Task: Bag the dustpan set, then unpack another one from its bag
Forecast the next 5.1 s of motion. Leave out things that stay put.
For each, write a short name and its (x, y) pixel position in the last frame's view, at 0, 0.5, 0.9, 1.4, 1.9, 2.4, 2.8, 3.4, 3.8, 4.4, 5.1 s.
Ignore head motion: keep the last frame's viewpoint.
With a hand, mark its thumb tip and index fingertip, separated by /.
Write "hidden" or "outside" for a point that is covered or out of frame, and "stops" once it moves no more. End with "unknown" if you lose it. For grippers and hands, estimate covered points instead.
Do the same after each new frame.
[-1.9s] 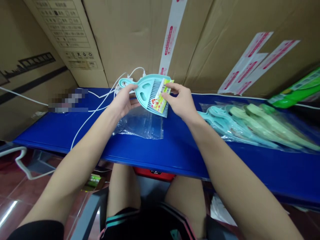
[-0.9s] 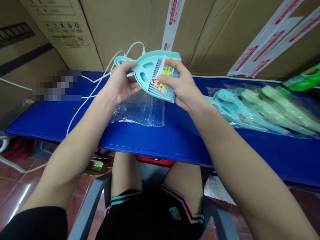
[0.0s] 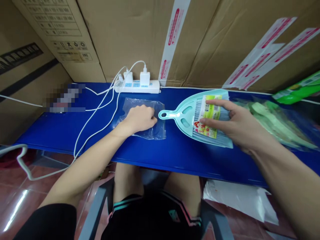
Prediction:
light blue dustpan and brush set: (200, 118) (186, 110) (170, 95) (166, 99) (168, 91) (167, 95) (168, 94) (165, 93) (164, 95) (163, 95) (165, 98)
yellow-green label card: (209, 117) (192, 107) (173, 93) (172, 98) (178, 93) (176, 95) (178, 94) (176, 94) (175, 95) (175, 98) (174, 100)
clear plastic bag: (142, 120) (147, 112) (143, 106) (140, 106) (141, 90) (144, 89) (143, 87) (145, 90) (144, 91) (145, 91) (146, 95)
left hand: (154, 121)/(148, 122) (156, 107)/(154, 112) (152, 103)/(151, 108) (147, 87)/(141, 98) (124, 79)/(122, 81) (127, 82)/(130, 77) (133, 87)/(133, 81) (137, 83)/(136, 85) (138, 87)/(135, 83) (140, 94)/(139, 77) (138, 91)/(141, 82)
right hand: (194, 121)/(200, 104) (180, 115)/(184, 97) (165, 104)/(166, 85) (163, 103)/(167, 87) (168, 96)/(176, 84) (165, 102)/(173, 85) (167, 103)/(175, 84) (166, 102)/(173, 83) (164, 105)/(171, 84) (165, 107)/(169, 86) (168, 99)/(168, 89)

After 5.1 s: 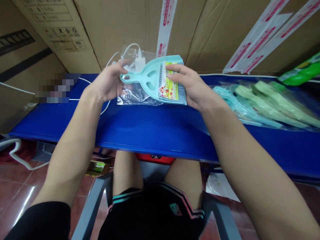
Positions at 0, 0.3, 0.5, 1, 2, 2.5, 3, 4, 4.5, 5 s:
light blue dustpan and brush set: (159, 80) (160, 76) (162, 76) (161, 77) (158, 85) (155, 77) (157, 74) (160, 77) stops
yellow-green label card: (169, 81) (169, 78) (170, 78) (168, 79) (167, 86) (163, 74) (164, 72) (168, 75) stops
left hand: (130, 73)/(134, 64) (130, 71)/(129, 63) (132, 72)/(129, 69) (132, 73)/(129, 73) unknown
right hand: (161, 79)/(162, 70) (164, 79)/(164, 66) (165, 79)/(166, 66) (164, 80)/(168, 67) (163, 81)/(173, 64) (174, 71)/(169, 76) (165, 79)/(164, 82) (168, 74)/(173, 70) (168, 67)/(171, 69) (168, 72)/(168, 70)

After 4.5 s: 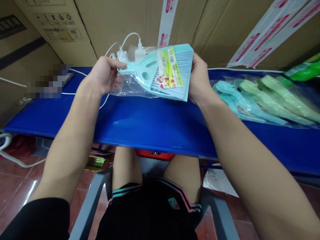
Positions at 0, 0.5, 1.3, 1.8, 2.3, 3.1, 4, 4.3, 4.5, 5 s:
light blue dustpan and brush set: (161, 72) (161, 72) (162, 76) (159, 71) (156, 67) (149, 63) (154, 69) (153, 67) stops
yellow-green label card: (169, 69) (170, 69) (169, 73) (167, 68) (164, 64) (163, 59) (166, 69) (166, 68) (165, 69) (166, 66)
clear plastic bag: (142, 73) (144, 74) (143, 76) (143, 72) (144, 68) (147, 69) (157, 69) (160, 68) stops
right hand: (169, 59)/(173, 61) (170, 64)/(170, 62) (173, 63)/(169, 66) unknown

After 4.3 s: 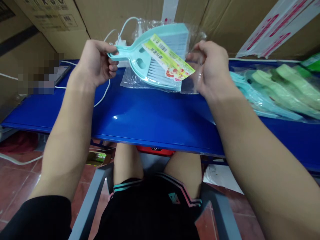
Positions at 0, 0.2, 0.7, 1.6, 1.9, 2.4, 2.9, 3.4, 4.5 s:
light blue dustpan and brush set: (154, 57) (153, 56) (154, 55) (156, 64) (157, 63) (157, 63) (159, 65) (158, 65) (155, 66)
yellow-green label card: (169, 58) (167, 59) (169, 56) (168, 67) (168, 67) (168, 66) (169, 68) (168, 69) (166, 69)
clear plastic bag: (162, 58) (163, 57) (164, 56) (164, 68) (165, 68) (166, 67) (168, 68) (168, 68) (165, 69)
left hand: (114, 52)/(110, 49) (114, 52)/(110, 49) (117, 52)/(115, 49) (120, 55)/(117, 50) (120, 54)/(118, 53) (120, 55)/(119, 53) (123, 60)/(120, 55) (122, 61)/(122, 60) (119, 57)/(122, 59)

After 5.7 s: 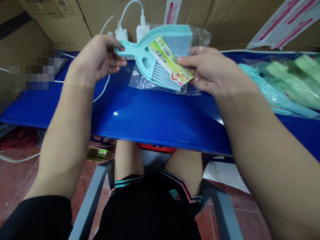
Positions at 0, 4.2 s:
light blue dustpan and brush set: (161, 57) (285, 72)
clear plastic bag: (170, 61) (292, 77)
bagged light blue dustpan set: (264, 93) (170, 85)
left hand: (121, 48)/(122, 51) (149, 82)/(163, 57)
right hand: (171, 62)/(176, 54) (280, 19)/(293, 16)

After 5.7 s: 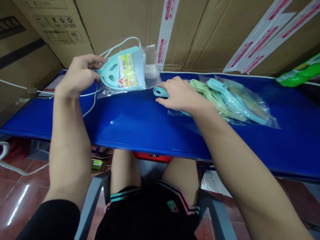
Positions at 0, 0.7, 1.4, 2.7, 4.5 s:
bagged light blue dustpan set: (124, 69) (140, 71) (148, 78) (147, 81) (155, 66)
pile of bagged dustpan sets: (205, 101) (192, 107) stops
left hand: (105, 77)/(108, 64) (119, 78)/(121, 62) (123, 83)/(133, 64) (120, 83)/(130, 68) unknown
right hand: (158, 99)/(155, 88) (187, 57)/(175, 63) (167, 77)/(172, 82) (160, 83)/(166, 80) (156, 73)/(158, 66)

